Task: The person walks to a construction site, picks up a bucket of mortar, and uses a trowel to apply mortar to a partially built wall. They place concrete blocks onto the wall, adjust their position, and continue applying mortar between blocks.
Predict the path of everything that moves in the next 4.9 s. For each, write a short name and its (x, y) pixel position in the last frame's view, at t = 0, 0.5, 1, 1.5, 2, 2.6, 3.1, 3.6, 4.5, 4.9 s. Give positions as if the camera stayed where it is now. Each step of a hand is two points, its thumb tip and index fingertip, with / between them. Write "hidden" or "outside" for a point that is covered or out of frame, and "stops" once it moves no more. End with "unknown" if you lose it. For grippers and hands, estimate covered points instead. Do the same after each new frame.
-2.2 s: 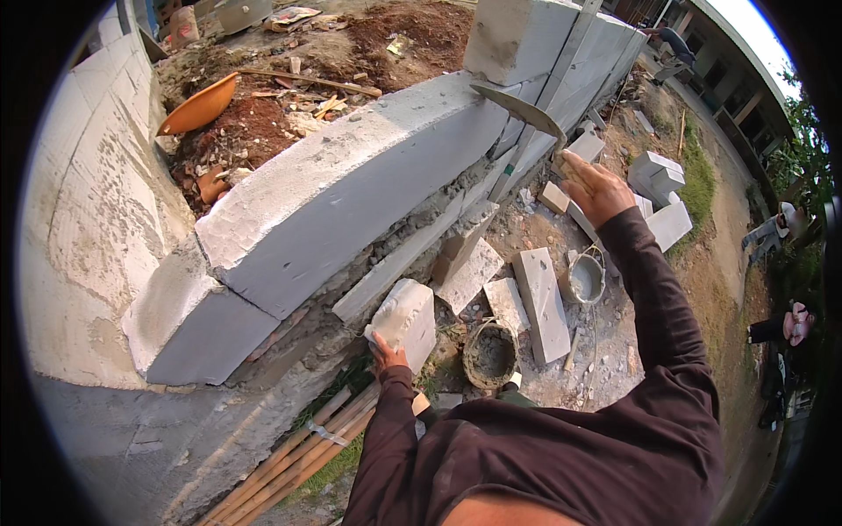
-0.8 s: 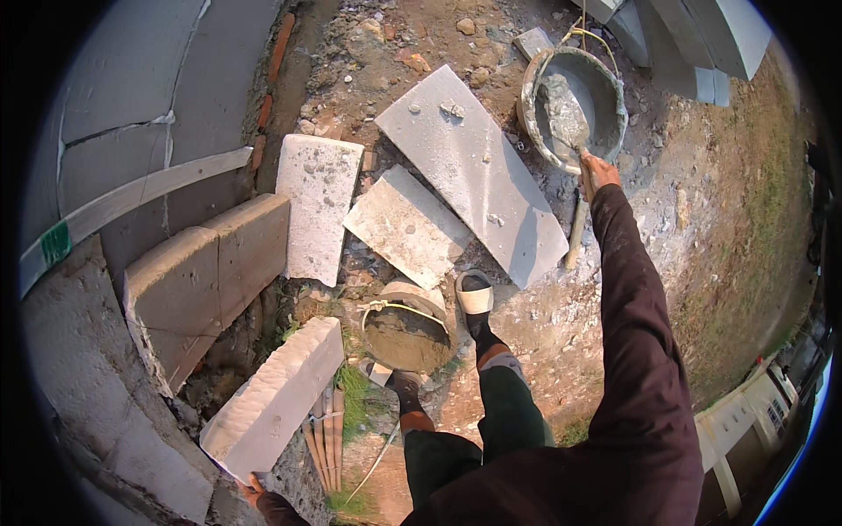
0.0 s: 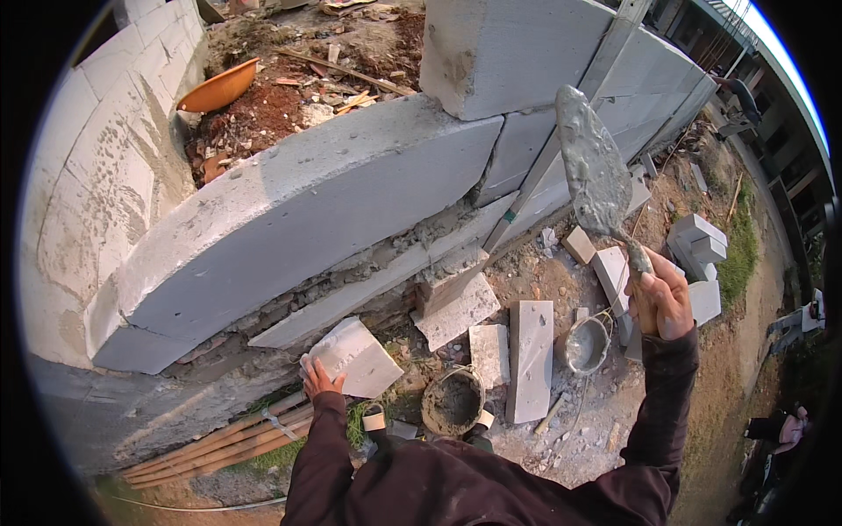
metal trowel with wooden handle: (599, 178) (463, 101) (451, 105) (453, 115) (451, 102) (261, 213) (436, 214) (557, 405) (558, 509) (606, 488)
left hand: (344, 378)/(314, 357) (354, 374)/(324, 354) (355, 374)/(327, 354) (354, 372)/(326, 352) (354, 372)/(326, 352) (352, 373)/(324, 352) (351, 376)/(323, 351) (335, 373)/(308, 351) (378, 371)/(369, 346) (380, 369)/(374, 344)
right hand: (649, 276)/(634, 252) (521, 229)/(525, 166) (490, 203)/(501, 146) (489, 209)/(501, 155) (489, 206)/(504, 148) (346, 296)/(311, 248) (440, 308)/(448, 266) (522, 455)/(545, 449) (522, 516)/(526, 521) (560, 500)/(569, 512)

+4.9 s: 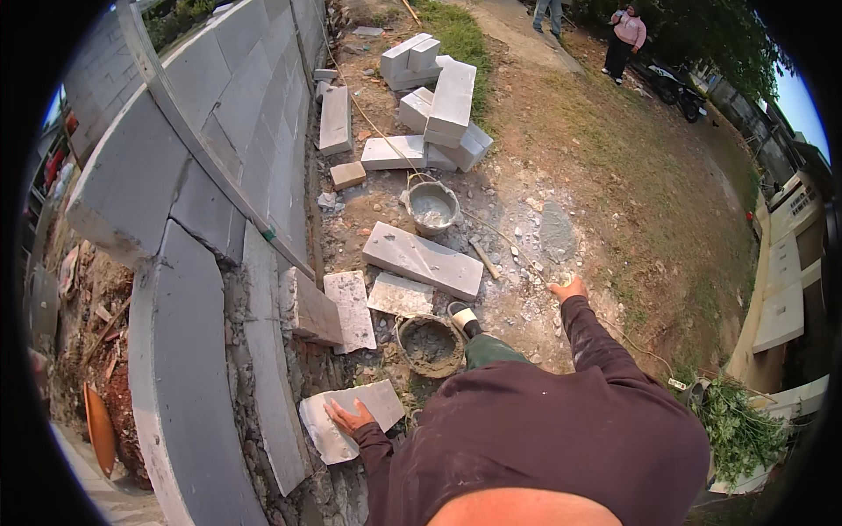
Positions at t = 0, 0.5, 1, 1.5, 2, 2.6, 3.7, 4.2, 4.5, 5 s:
metal trowel with wooden handle: (558, 237) (432, 174) (407, 172) (414, 155) (437, 151) (384, 200) (422, 255) (421, 255) (420, 248) (424, 248)
bucket of light gray mortar: (432, 206) (432, 206) (424, 213) (427, 212) (429, 212) (417, 240) stops
left hand: (355, 404)/(329, 401) (433, 437)/(417, 450) (523, 484)/(521, 494) (509, 448)/(507, 450) (538, 460)/(544, 470) (475, 372)/(472, 386) (466, 395)/(463, 412) (475, 390)/(473, 408) (468, 392)/(468, 410) (468, 398)/(467, 415)
right hand: (549, 284)/(569, 277) (449, 203)/(456, 197) (406, 186)/(414, 185) (413, 181)/(418, 181) (429, 177)/(431, 182) (400, 228)/(405, 228) (450, 252)/(452, 253) (437, 261)/(436, 258) (449, 248)/(445, 245) (457, 245)/(446, 245)

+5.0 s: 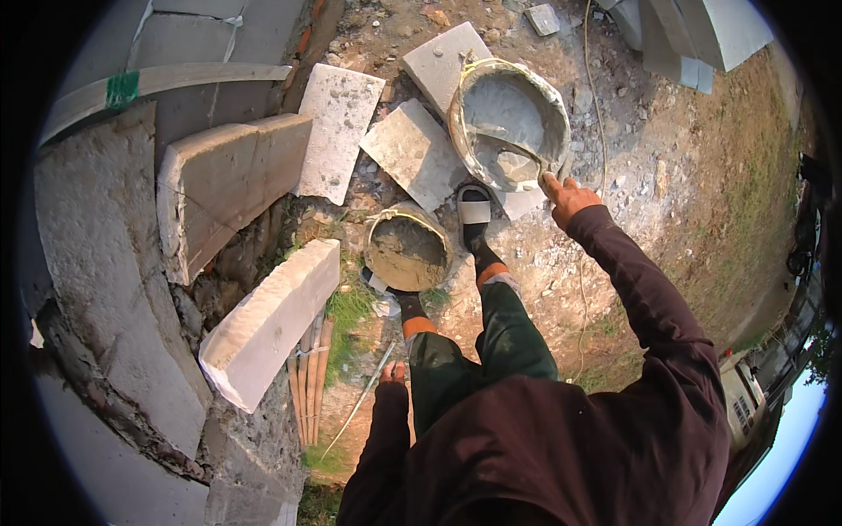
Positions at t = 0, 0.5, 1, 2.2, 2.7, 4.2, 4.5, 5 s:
metal trowel with wooden handle: (510, 145) (517, 151) (533, 138) (505, 130) (499, 115) (509, 139) (511, 163) (496, 148)
right hand: (558, 202)/(545, 176) (559, 201)/(548, 180) (560, 187)/(554, 175) (523, 163)/(524, 157) (525, 157)/(522, 146) (536, 186)/(530, 169) (554, 216)/(560, 198) (518, 175)/(529, 179)

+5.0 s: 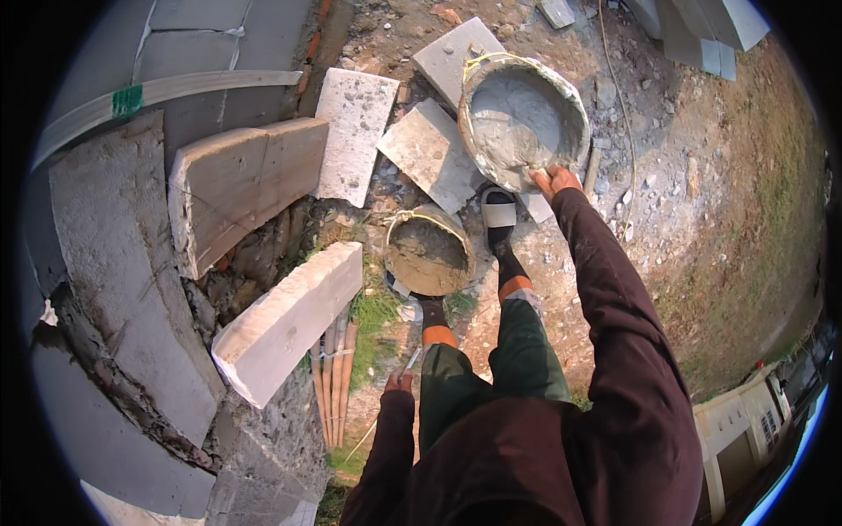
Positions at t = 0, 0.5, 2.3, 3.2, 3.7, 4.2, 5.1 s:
metal trowel with wooden handle: (510, 145) (531, 164) (540, 166) (497, 159) hidden (122, 499) (585, 152)
left hand: (409, 372)/(400, 369) (387, 385)/(379, 380) (369, 433)/(370, 432) (382, 418)/(378, 409) (369, 401)/(372, 390) (366, 409)/(371, 402) (400, 430)/(398, 429)
right hand: (534, 172)/(547, 176) (607, 237)/(604, 234) (540, 246)/(565, 234) (592, 231)/(584, 215) unknown

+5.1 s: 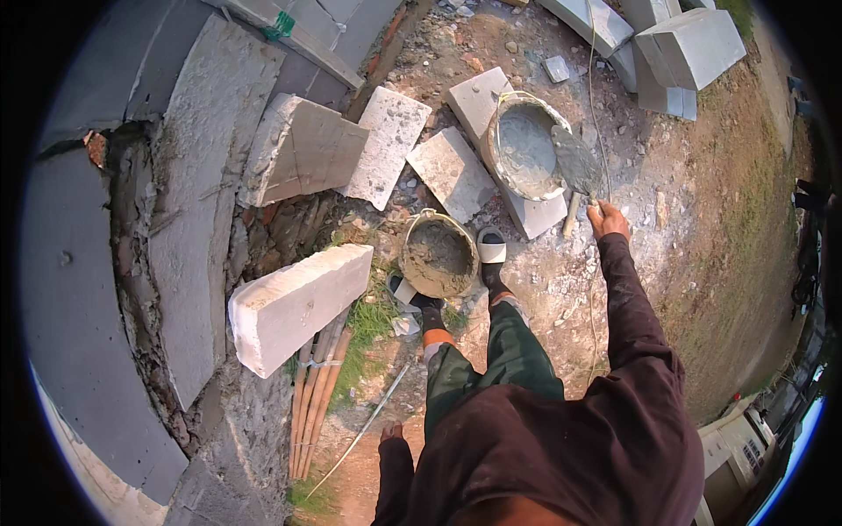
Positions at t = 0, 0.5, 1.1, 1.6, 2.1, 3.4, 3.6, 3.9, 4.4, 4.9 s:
metal trowel with wooden handle: (578, 163) (522, 155) (117, 271) (104, 474) (99, 451) hidden hidden (83, 441) (82, 410) (299, 232)
left hand: (398, 423)/(393, 426) (414, 419)/(405, 420) (392, 387)/(387, 382) (400, 404)/(398, 399) (362, 406)/(368, 402) (343, 382)/(348, 376) (349, 385)/(353, 381) (345, 378)/(350, 374) (365, 389)/(371, 387) (344, 397)/(345, 392)
right hand: (590, 208)/(600, 201) (547, 189)/(547, 194) (149, 345)/(201, 221) unknown

